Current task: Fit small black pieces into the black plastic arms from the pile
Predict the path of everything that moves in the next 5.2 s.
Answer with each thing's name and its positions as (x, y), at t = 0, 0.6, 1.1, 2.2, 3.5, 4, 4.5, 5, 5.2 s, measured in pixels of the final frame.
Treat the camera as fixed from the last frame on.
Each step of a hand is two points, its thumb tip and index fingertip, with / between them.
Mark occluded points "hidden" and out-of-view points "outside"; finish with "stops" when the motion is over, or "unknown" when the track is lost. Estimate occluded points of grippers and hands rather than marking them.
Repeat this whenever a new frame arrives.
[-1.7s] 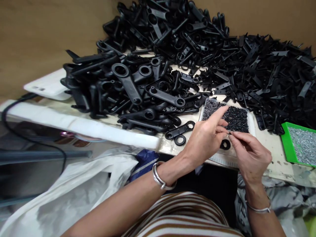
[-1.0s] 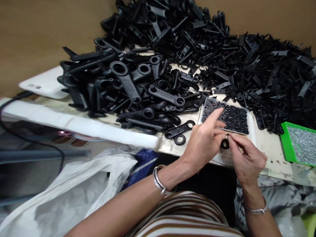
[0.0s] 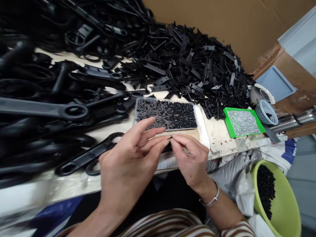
black plastic arm: (162, 147) (162, 147) (162, 147) (164, 151) (161, 151) (159, 153) (158, 153) (159, 152) (155, 151)
small black piece: (171, 138) (174, 137) (172, 139) (174, 150) (169, 150) (165, 152) hidden hidden hidden
right hand: (174, 139)/(166, 139) (176, 141)/(175, 137) (173, 144)/(175, 139) (179, 153)/(173, 154) (173, 156)/(168, 155) (171, 155)/(165, 154) (173, 149)/(172, 149) (176, 151)/(172, 154) (173, 152)/(166, 159)

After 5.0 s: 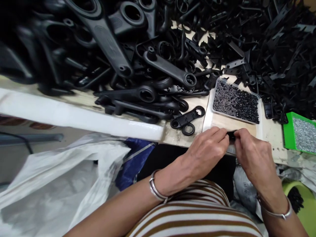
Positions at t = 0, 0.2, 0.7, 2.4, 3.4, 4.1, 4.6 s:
black plastic arm: (229, 135) (227, 133) (233, 136) (286, 112) (290, 113) stops
black plastic arm: (188, 117) (188, 117) (188, 117) (187, 117) (234, 133) (240, 138) (241, 137)
left hand: (225, 142)/(225, 144) (225, 142)/(225, 146) (228, 143)/(233, 145) (197, 131)/(196, 134) (228, 138)/(226, 140) (233, 142)/(239, 146) (237, 142)/(238, 147)
right hand: (241, 139)/(235, 140) (241, 140)/(231, 143) (246, 142)/(251, 129) (287, 125)/(293, 108) (253, 139)/(249, 129) (248, 138)/(242, 127) (245, 138)/(242, 129)

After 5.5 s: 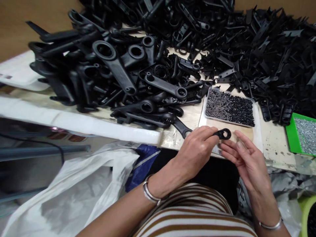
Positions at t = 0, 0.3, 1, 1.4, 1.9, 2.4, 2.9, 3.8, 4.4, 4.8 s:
small black piece: hidden hidden hidden (239, 122) (241, 125) (239, 130) (238, 132) (228, 141) hidden hidden
tiny metal spring: hidden hidden hidden (232, 119) (237, 126) (238, 130) (237, 132) (227, 140) hidden hidden
left hand: (216, 137)/(217, 144) (214, 130)/(212, 135) (216, 108)/(218, 117) (233, 120)/(234, 117) (241, 128)/(238, 125) (240, 133)/(241, 131) (238, 134)/(241, 134) (211, 142)/(217, 140) (214, 144)/(219, 140) (213, 143)/(219, 141)
right hand: (236, 142)/(235, 132) (251, 128)/(250, 123) (241, 112)/(238, 113) (241, 122)/(241, 119) (243, 129)/(242, 124) (239, 133)/(242, 129) (238, 135)/(235, 133) (232, 142)/(230, 145) (226, 143)/(225, 150) (227, 141)/(226, 148)

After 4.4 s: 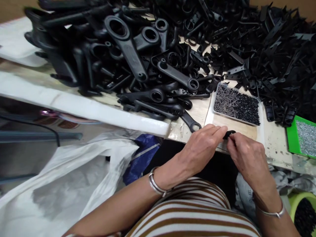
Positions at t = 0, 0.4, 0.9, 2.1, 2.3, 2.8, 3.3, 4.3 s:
black plastic arm: (224, 135) (224, 135) (224, 134) (258, 144) (280, 143) (287, 107) (291, 111) (291, 111)
black plastic arm: (189, 120) (189, 120) (189, 120) (189, 120) (201, 128) (201, 121) (226, 126) (228, 132)
left hand: (219, 139)/(225, 135) (219, 139)/(225, 137) (220, 135)/(226, 134) (219, 143)/(230, 134) (189, 129)/(206, 126) (198, 127)/(208, 128) (226, 113)/(226, 104) (236, 127)/(233, 122)
right hand: (231, 139)/(230, 145) (232, 137)/(231, 144) (237, 138)/(228, 142) (266, 144)/(267, 130) (287, 140)/(288, 128) (293, 103)/(286, 96) (250, 133)/(241, 125) (240, 129)/(237, 123)

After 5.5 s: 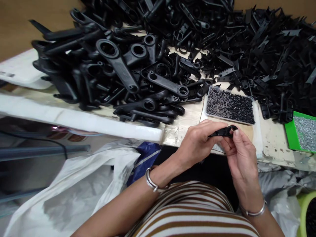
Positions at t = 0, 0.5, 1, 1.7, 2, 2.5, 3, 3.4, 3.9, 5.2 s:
black plastic arm: (223, 132) (210, 132) stops
small black piece: hidden hidden hidden (238, 108) (231, 105) (229, 105) (235, 113) (242, 121) (242, 124) (247, 134)
tiny metal spring: hidden hidden hidden hidden (230, 101) (228, 104) (228, 110) (236, 118) (238, 121) (238, 130)
left hand: (222, 136)/(230, 129) (213, 123)/(216, 126) (216, 104)/(218, 113) (221, 102)/(226, 104) (231, 104)/(231, 100) (224, 107)/(231, 104) (229, 110)/(227, 102) (240, 119)/(233, 111) (244, 122)/(234, 114) (243, 133)/(234, 127)
right hand: (235, 129)/(232, 128) (248, 124)/(246, 121) (238, 111)/(235, 113) (239, 109)/(237, 109) (229, 106)/(227, 111) (228, 106)/(227, 113) (237, 114)/(236, 110) (243, 123)/(242, 119) (244, 126)/(242, 123) (247, 136)/(246, 130)

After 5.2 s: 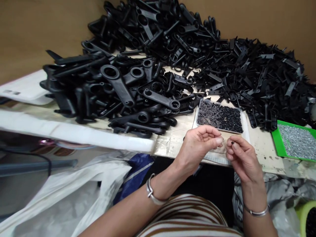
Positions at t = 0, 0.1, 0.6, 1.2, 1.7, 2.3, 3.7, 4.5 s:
black plastic arm: (197, 140) (197, 140) (197, 140) (197, 140) (198, 144) (202, 147) stops
small black piece: (232, 142) (231, 143) (224, 142) (225, 142) (224, 142) (213, 147) hidden hidden
tiny metal spring: (223, 140) (222, 140) (222, 141) (223, 142) (223, 141) (212, 147) hidden hidden
left hand: (227, 142)/(220, 137) (226, 142)/(219, 137) (227, 143)/(220, 139) (227, 145)/(221, 142) (203, 144)/(208, 137) (197, 149)/(202, 148) (199, 149)/(203, 150) (199, 149)/(200, 146)
right hand: (232, 145)/(232, 139) (231, 145)/(232, 142) (224, 145)/(225, 143) (225, 146)/(223, 143) (225, 144)/(223, 144) (215, 149)/(213, 152) (210, 148)/(211, 158) (209, 148)/(218, 133)

